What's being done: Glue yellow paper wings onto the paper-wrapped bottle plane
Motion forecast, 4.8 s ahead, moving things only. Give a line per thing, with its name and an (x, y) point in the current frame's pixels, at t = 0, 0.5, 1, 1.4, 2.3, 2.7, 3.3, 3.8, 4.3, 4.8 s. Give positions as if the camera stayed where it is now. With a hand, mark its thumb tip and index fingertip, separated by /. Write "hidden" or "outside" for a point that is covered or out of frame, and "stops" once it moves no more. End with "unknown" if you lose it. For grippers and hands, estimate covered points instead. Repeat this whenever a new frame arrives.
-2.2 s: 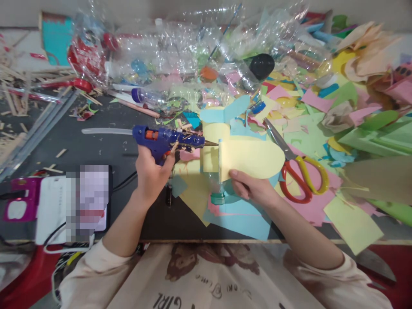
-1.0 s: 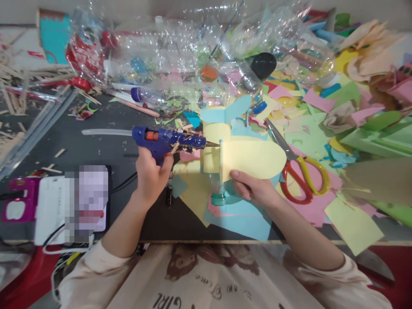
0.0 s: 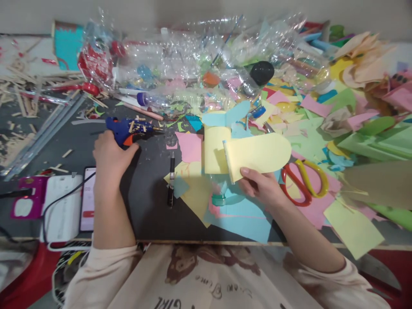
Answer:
yellow paper wing: (257, 155) (240, 166) (206, 179) (147, 130) (163, 150) (171, 152) (174, 151) stops
left hand: (144, 140)/(115, 141) (159, 141)/(168, 145) (201, 188)/(197, 188) (159, 133)/(156, 131) (173, 150)/(166, 137) (177, 152)/(177, 150) (182, 154)/(184, 151) (181, 156)/(181, 149) (181, 156)/(183, 152) (187, 153)/(189, 150)
right hand: (237, 166)/(253, 195) (226, 189)/(241, 198) (231, 213)/(233, 220) (247, 181)/(239, 187) (244, 149)/(246, 141) (246, 147)/(246, 140) (236, 155)/(233, 144) (236, 156)/(233, 144) (237, 155)/(233, 147) (232, 160)/(230, 148)

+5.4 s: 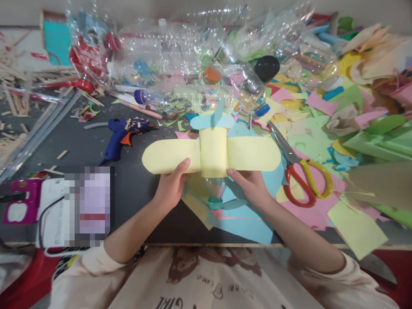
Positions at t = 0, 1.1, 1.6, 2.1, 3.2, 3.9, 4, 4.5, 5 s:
yellow paper wing: (172, 156) (170, 156) (177, 157) (192, 175) (217, 191) (216, 193) (217, 194) (214, 189) (213, 188)
paper-wrapped bottle plane: (214, 154) (213, 154) (214, 154) (226, 149) (212, 155) stops
left hand: (184, 163)/(179, 151) (187, 160)/(185, 149) (188, 162)/(188, 151) (145, 155)/(166, 141) (194, 164)/(183, 140) (200, 169)/(183, 139) (206, 176)/(181, 137) (207, 178)/(180, 138) (207, 179)/(173, 134)
right hand: (223, 169)/(221, 150) (225, 168)/(216, 150) (225, 168)/(218, 152) (247, 136)/(241, 148) (210, 173)/(204, 146) (213, 175)/(212, 144) stops

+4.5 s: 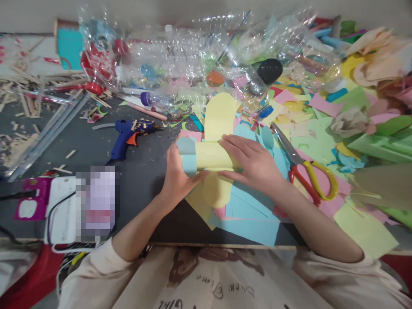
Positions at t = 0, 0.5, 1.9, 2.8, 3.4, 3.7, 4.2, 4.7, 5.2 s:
yellow paper wing: (218, 189) (216, 187) (219, 193) (220, 191) (221, 190) (220, 190) (219, 189) (220, 172) (224, 166)
paper-wrapped bottle plane: (216, 155) (217, 156) (217, 155) (219, 156) (219, 156) (218, 156) (218, 156) (222, 138) (225, 128)
left hand: (211, 178)/(184, 138) (211, 179)/(177, 134) (211, 179)/(178, 136) (210, 178)/(180, 136) (211, 178)/(184, 136) (211, 177)/(184, 137) (212, 177)/(181, 135) (198, 172)/(174, 132) (179, 159)/(173, 133)
right hand: (217, 174)/(218, 144) (217, 173)/(218, 145) (207, 176)/(208, 143) (222, 171)/(218, 144) (218, 173)/(217, 151) (215, 173)/(217, 146) (215, 174)/(212, 142) (243, 154)/(238, 130) (245, 142)/(240, 109)

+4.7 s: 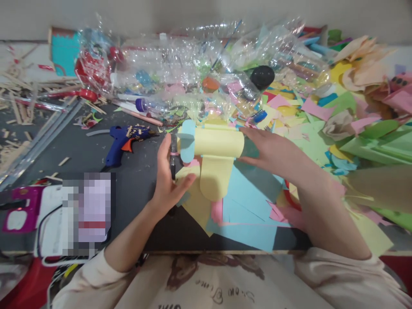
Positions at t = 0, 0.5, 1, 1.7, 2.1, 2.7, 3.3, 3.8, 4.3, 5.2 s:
yellow paper wing: (216, 178) (220, 157) stops
paper-wrapped bottle plane: (218, 142) (221, 133) stops
light blue paper sheet: (250, 187) (250, 187) (250, 187) (250, 187) (261, 184) (273, 177) (225, 196) (222, 201) (229, 200) (227, 199)
black pen: hidden hidden hidden hidden hidden hidden (172, 208) (172, 208) (172, 208) (173, 184)
left hand: (194, 177)/(169, 138) (174, 165)/(168, 139) (190, 170)/(198, 164) (194, 168)/(198, 153) (192, 167)/(197, 154) (203, 182)/(210, 160) (194, 167)/(195, 151) (193, 167)/(198, 162) (191, 166)/(195, 166) (170, 191)/(174, 179)
right hand: (239, 158)/(233, 134) (241, 146)/(235, 114) (258, 158)/(253, 156) (268, 160)/(262, 154) (288, 179)/(291, 171) (301, 174)/(308, 167) (261, 179)/(260, 172) (235, 176)/(229, 161) (250, 166)/(242, 164) (223, 187)/(222, 161)

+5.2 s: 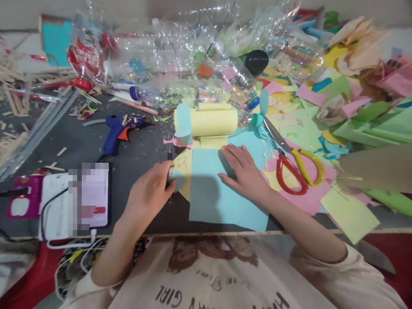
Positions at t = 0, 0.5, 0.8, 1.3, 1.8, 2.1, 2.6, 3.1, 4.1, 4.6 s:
light blue paper sheet: (222, 185) (225, 191) (224, 194) (225, 208) (226, 191) (227, 189) (225, 191) stops
black pen: (170, 172) (154, 169) stops
left hand: (167, 179)/(170, 168) (211, 197)/(216, 179) (210, 192)/(216, 172) (216, 201)/(222, 188) (217, 206)/(227, 183) (218, 202)/(228, 180) (215, 189)/(223, 174) (217, 188)/(221, 168) (218, 189)/(216, 165) (220, 186)/(213, 160)
right hand: (219, 174)/(217, 148) (221, 172)/(213, 154) (222, 172)/(212, 158) (218, 178)/(212, 165) (225, 165)/(220, 154) (230, 161)/(223, 154) (227, 168)/(218, 163) (225, 169)/(214, 157) (219, 174)/(212, 159) (215, 184)/(213, 156)

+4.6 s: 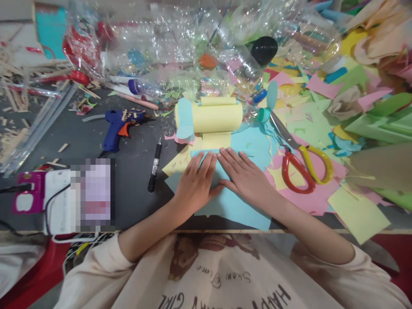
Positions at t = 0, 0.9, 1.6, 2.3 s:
left hand: (223, 184)/(216, 157) (225, 184)/(216, 155) (198, 175)/(201, 157) (215, 175)/(214, 157)
right hand: (218, 181)/(215, 153) (225, 172)/(222, 169) (246, 175)/(249, 152) (235, 165)/(222, 155)

